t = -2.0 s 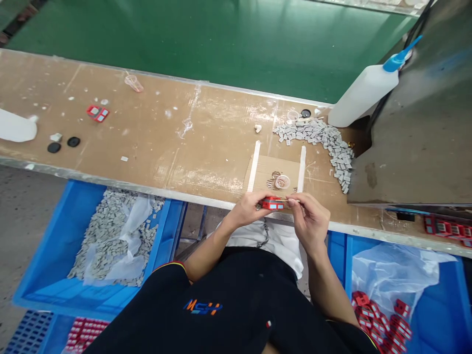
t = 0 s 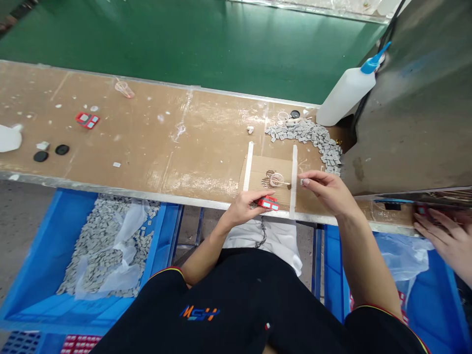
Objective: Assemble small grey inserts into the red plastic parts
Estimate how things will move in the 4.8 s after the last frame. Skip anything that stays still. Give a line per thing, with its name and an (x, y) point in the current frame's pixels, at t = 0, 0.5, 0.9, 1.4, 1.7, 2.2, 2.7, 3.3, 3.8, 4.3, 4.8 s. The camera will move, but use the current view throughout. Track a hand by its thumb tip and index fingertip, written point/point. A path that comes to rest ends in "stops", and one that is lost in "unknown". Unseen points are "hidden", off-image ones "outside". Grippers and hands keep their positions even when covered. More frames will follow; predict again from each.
red plastic toy car shell: (268, 203) (270, 207) (268, 208) (270, 207) (275, 203) (274, 206) (269, 205) (291, 222) hidden hidden hidden
small grey insert: (302, 182) (275, 201) (276, 202) (277, 202) (278, 203) (276, 208) (269, 205) hidden hidden hidden hidden
left hand: (270, 208)/(275, 193) (268, 209)/(274, 201) (265, 208)/(272, 204) (269, 207)/(272, 202) (270, 206)/(273, 203) (270, 208)/(271, 207) (274, 213)/(276, 202) (273, 215)/(278, 198) (274, 207)/(274, 203) (275, 208)/(277, 205) (273, 217)/(277, 197)
right hand: (300, 181)/(296, 178) (274, 200)/(273, 202) (276, 202)/(275, 210) (272, 211)/(271, 199) (272, 208)/(276, 197) (273, 209)/(272, 205) (276, 209)/(274, 209) (305, 227)/(301, 229) outside outside (272, 215)/(278, 188)

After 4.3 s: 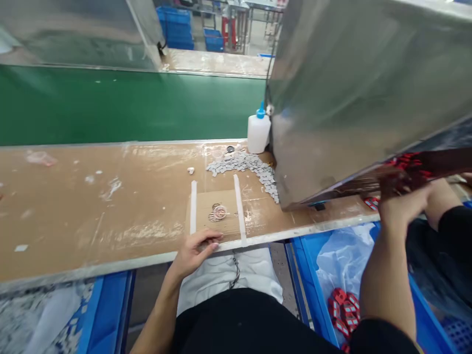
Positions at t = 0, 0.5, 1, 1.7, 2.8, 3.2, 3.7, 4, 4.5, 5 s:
thin wooden glue stick: (228, 214) (228, 214) (226, 211) (229, 227) (227, 212) stops
small grey insert: hidden hidden hidden hidden hidden hidden (242, 205) (239, 207) (219, 236) (219, 237)
left hand: (218, 243)/(222, 239) (216, 254)/(221, 230) (216, 244)/(218, 231) (218, 240)/(220, 231) (217, 241)/(220, 232) (218, 242)/(219, 233) (217, 243)/(220, 232) (217, 243)/(220, 232) (217, 244)/(222, 229) (216, 244)/(222, 236)
right hand: (377, 176)/(391, 174) (215, 252)/(213, 222) (222, 213)/(220, 213) (228, 228)/(228, 227) (224, 200)/(223, 194) (234, 172)/(236, 176) (245, 206)/(241, 208) (240, 209)/(239, 212) (219, 233)/(220, 237) (218, 242)/(215, 246)

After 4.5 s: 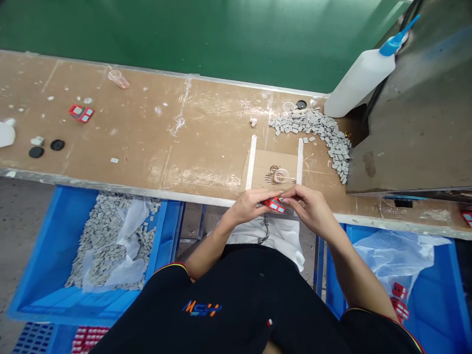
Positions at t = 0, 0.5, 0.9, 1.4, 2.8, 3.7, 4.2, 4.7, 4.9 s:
red plastic toy car shell: (274, 205) (271, 205) (274, 205) (280, 202) (272, 204) (454, 239) hidden hidden hidden
small grey insert: (281, 200) (281, 201) (282, 202) (282, 203) (272, 204) hidden hidden hidden hidden
left hand: (274, 206)/(284, 194) (273, 207)/(280, 200) (277, 210)/(281, 201) (274, 206)/(275, 205) (274, 210)/(281, 201) (279, 208)/(279, 198) (280, 201)/(274, 194) (285, 209)/(282, 206) (285, 224)/(287, 216)
right hand: (283, 197)/(281, 201) (281, 205)/(275, 208) (278, 206)/(279, 195) (274, 208)/(275, 198) (279, 208)/(279, 212) (440, 237)/(449, 239) outside unknown

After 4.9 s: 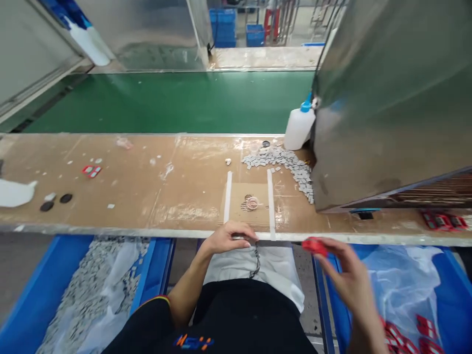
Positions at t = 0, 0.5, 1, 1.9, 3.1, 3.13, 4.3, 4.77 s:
red plastic toy car shell: (315, 246) (244, 227) (245, 226) (238, 222) (250, 225) (250, 225) (246, 223) (245, 223)
thin wooden glue stick: (260, 205) (260, 205) (258, 201) (270, 216) (258, 221) (258, 221) (257, 200) (257, 200)
left hand: (252, 248)/(258, 241) (245, 234)/(248, 223) (247, 231)/(249, 224) (240, 227)/(239, 221) (249, 227)/(253, 221) (249, 227)/(253, 221) (245, 228)/(249, 218) (244, 229)/(249, 216)
right hand: (321, 248)/(325, 238) (258, 210)/(261, 200) (257, 200)/(254, 202) (274, 212)/(272, 213) (257, 220)/(253, 223) (257, 220)/(253, 223) (268, 180)/(265, 177) (277, 171)/(273, 175)

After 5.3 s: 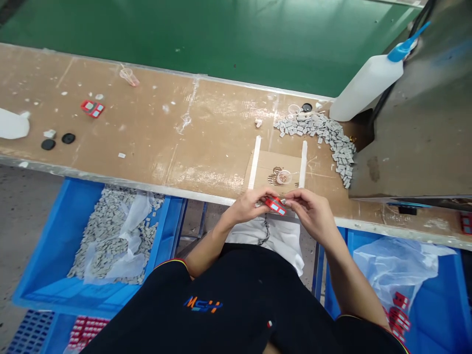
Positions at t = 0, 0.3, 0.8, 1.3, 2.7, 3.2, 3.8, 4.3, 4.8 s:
red plastic toy car shell: (276, 206) (274, 206) (275, 204) (278, 202) (460, 246) hidden hidden hidden hidden
red plastic toy car shell: hidden hidden hidden hidden hidden hidden outside (279, 221) (269, 198)
left hand: (271, 207)/(279, 200) (272, 207)/(277, 203) (271, 205)/(276, 202) (274, 206)/(276, 206) (277, 208)/(281, 201) (278, 205)/(277, 204) (281, 212)/(281, 214) (280, 227)/(289, 220) (274, 205)/(276, 195)
right hand: (286, 201)/(282, 202) (283, 202)/(282, 208) (282, 210)/(278, 202) (277, 208)/(278, 198) (456, 247)/(451, 254) unknown

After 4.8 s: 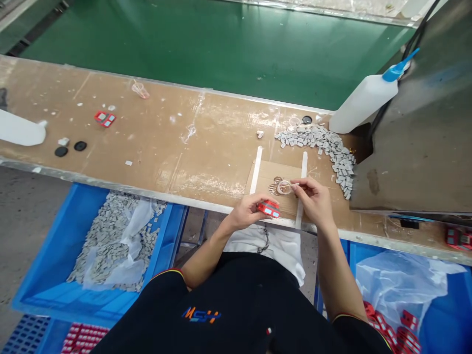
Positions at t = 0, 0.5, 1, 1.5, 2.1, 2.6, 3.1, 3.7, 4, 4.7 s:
red plastic toy car shell: (269, 208) (274, 209) (275, 210) (276, 211) (276, 209) (275, 210) (276, 214) (275, 216) (273, 217) (281, 214)
thin wooden glue stick: (292, 184) (294, 186) (288, 205) (288, 207) (295, 188) (290, 193) stops
small grey insert: hidden hidden hidden hidden hidden hidden (323, 182) (280, 212) (281, 213) (284, 215)
right hand: (292, 186)/(291, 182) (297, 187)/(290, 187) (296, 207)/(289, 207) (290, 209)/(283, 209) (300, 190)/(294, 191) (316, 154)/(318, 156) (319, 183)/(315, 184) (283, 213)/(282, 218) (282, 217)/(279, 225) (280, 219)/(280, 207)

